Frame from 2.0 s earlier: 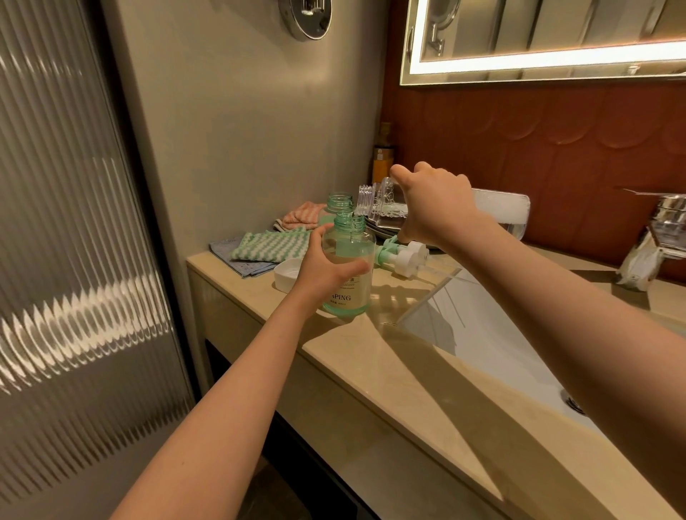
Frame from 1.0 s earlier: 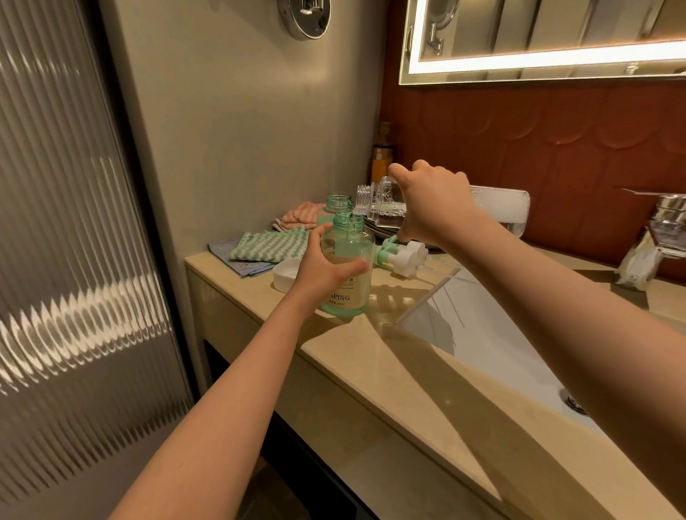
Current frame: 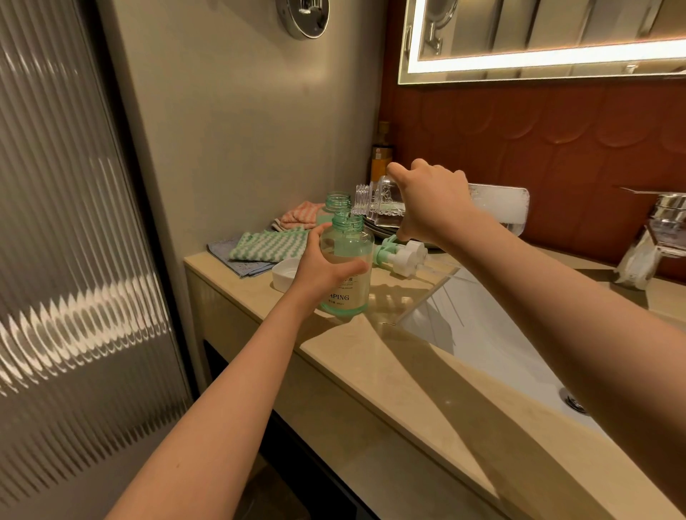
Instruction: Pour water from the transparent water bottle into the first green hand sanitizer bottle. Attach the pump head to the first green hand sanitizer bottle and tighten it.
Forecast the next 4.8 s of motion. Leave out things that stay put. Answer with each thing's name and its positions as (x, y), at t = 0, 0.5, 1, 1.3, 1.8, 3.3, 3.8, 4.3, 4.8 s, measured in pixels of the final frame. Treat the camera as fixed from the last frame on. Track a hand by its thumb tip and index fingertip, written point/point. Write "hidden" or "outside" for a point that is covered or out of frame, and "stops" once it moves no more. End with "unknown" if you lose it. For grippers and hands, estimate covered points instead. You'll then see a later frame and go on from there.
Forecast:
transparent water bottle: (442, 207) (442, 206) (441, 206) (442, 206) (442, 206) (397, 232) (386, 233) (378, 231) (379, 213)
left hand: (366, 262)/(332, 223) (366, 262)/(332, 223) (366, 261)/(332, 223) (367, 261)/(332, 223) (366, 261)/(332, 223) (317, 263)/(311, 221) (365, 263)/(331, 222) (362, 268)/(331, 225) (371, 282)/(343, 236)
right hand: (401, 231)/(390, 176) (402, 230)/(390, 175) (401, 231)/(389, 175) (401, 231)/(389, 174) (402, 229)/(390, 175) (372, 205)/(406, 191) (361, 206)/(399, 195) (350, 200)/(388, 196) (410, 207)/(397, 215)

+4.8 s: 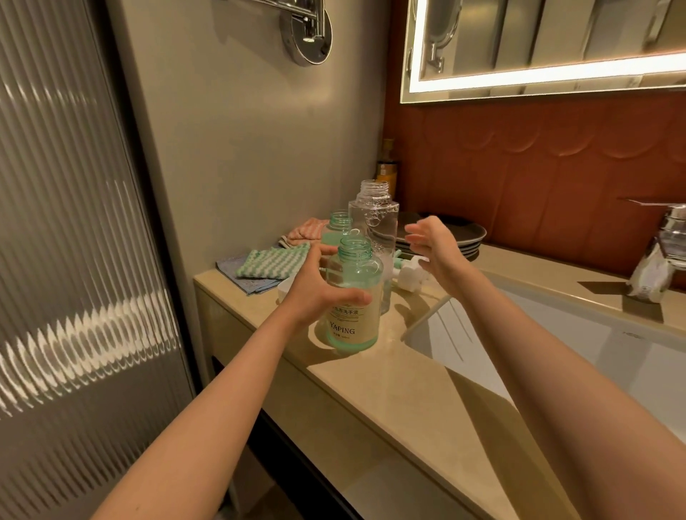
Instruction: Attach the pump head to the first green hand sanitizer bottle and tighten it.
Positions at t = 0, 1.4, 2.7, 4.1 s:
green sanitizer bottle: (354, 298) (411, 303) (403, 302) (397, 311)
green and white pump head: (408, 276) (469, 122) (415, 226) (401, 245)
left hand: (373, 300)/(347, 253) (441, 298)/(403, 253) (424, 294)/(388, 253) (412, 301)/(386, 259)
right hand: (412, 224)/(400, 231) (457, 127)/(473, 120) (396, 250)/(405, 220) (393, 254)/(395, 227)

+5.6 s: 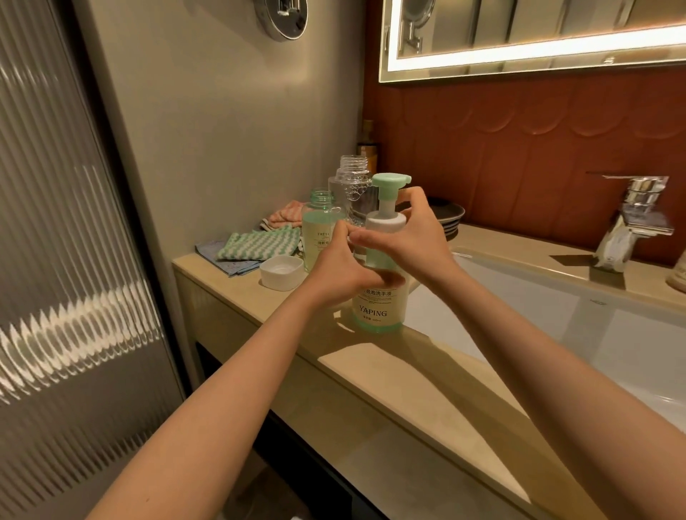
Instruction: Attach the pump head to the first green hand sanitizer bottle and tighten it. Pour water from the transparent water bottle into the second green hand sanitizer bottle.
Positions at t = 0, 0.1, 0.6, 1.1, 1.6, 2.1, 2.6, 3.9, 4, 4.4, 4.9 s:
green sanitizer bottle: (382, 284) (381, 283) (388, 286) (394, 283) (399, 281) (469, 239) (506, 208) (510, 205) (502, 207) stops
transparent water bottle: (353, 209) (353, 209) (353, 209) (353, 209) (353, 209) (353, 209) (353, 209) (353, 209) (353, 209) (353, 209) (352, 227)
green and white pump head: (386, 214) (386, 213) (391, 219) (401, 215) (408, 212) (483, 174) (530, 156) (520, 171) (508, 167) stops
left hand: (397, 276)/(368, 237) (399, 277)/(369, 234) (409, 276)/(376, 234) (412, 271)/(374, 234) (413, 271)/(374, 232) (478, 229)/(427, 199) (511, 213)/(475, 178) (465, 215)/(465, 196) (453, 214)/(457, 195) (402, 216)/(423, 192) (317, 194)/(339, 189)
right hand: (348, 231)/(383, 200) (356, 228)/(370, 200) (375, 226)/(373, 206) (374, 222)/(398, 190) (376, 217)/(412, 184) (460, 214)/(456, 203) (473, 229)/(496, 207) (482, 222)/(488, 206) (462, 218)/(463, 205) (409, 225)/(406, 208) (330, 214)/(371, 187)

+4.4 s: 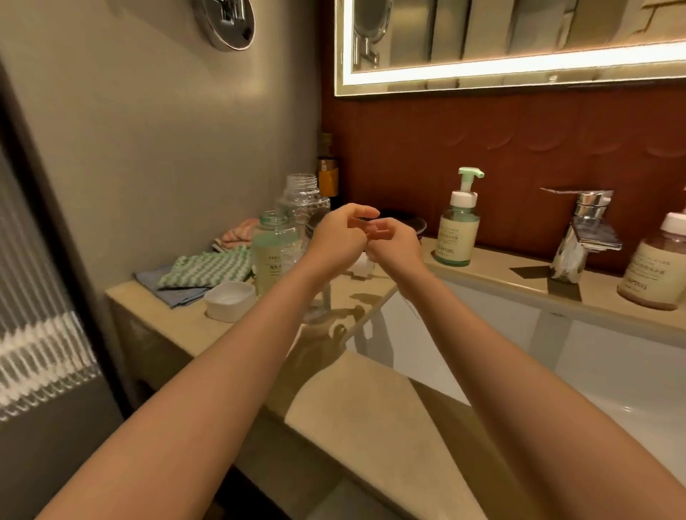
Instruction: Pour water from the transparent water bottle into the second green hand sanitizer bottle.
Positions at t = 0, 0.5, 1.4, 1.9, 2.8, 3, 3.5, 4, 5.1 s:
transparent water bottle: (303, 241) (303, 253) (369, 244) (396, 227) (402, 217) (401, 216) (403, 211) stops
green sanitizer bottle: (272, 254) (272, 254) (306, 266) (321, 275) stops
left hand: (356, 239)/(378, 213) (261, 218)/(283, 213) (331, 247)/(300, 215) (349, 258)/(316, 225) stops
right hand: (366, 246)/(362, 228) (278, 239)/(325, 207) (338, 237)/(361, 195) (365, 250)/(369, 192) (377, 228)/(359, 175) (379, 225)/(359, 175) (383, 217)/(358, 173) stops

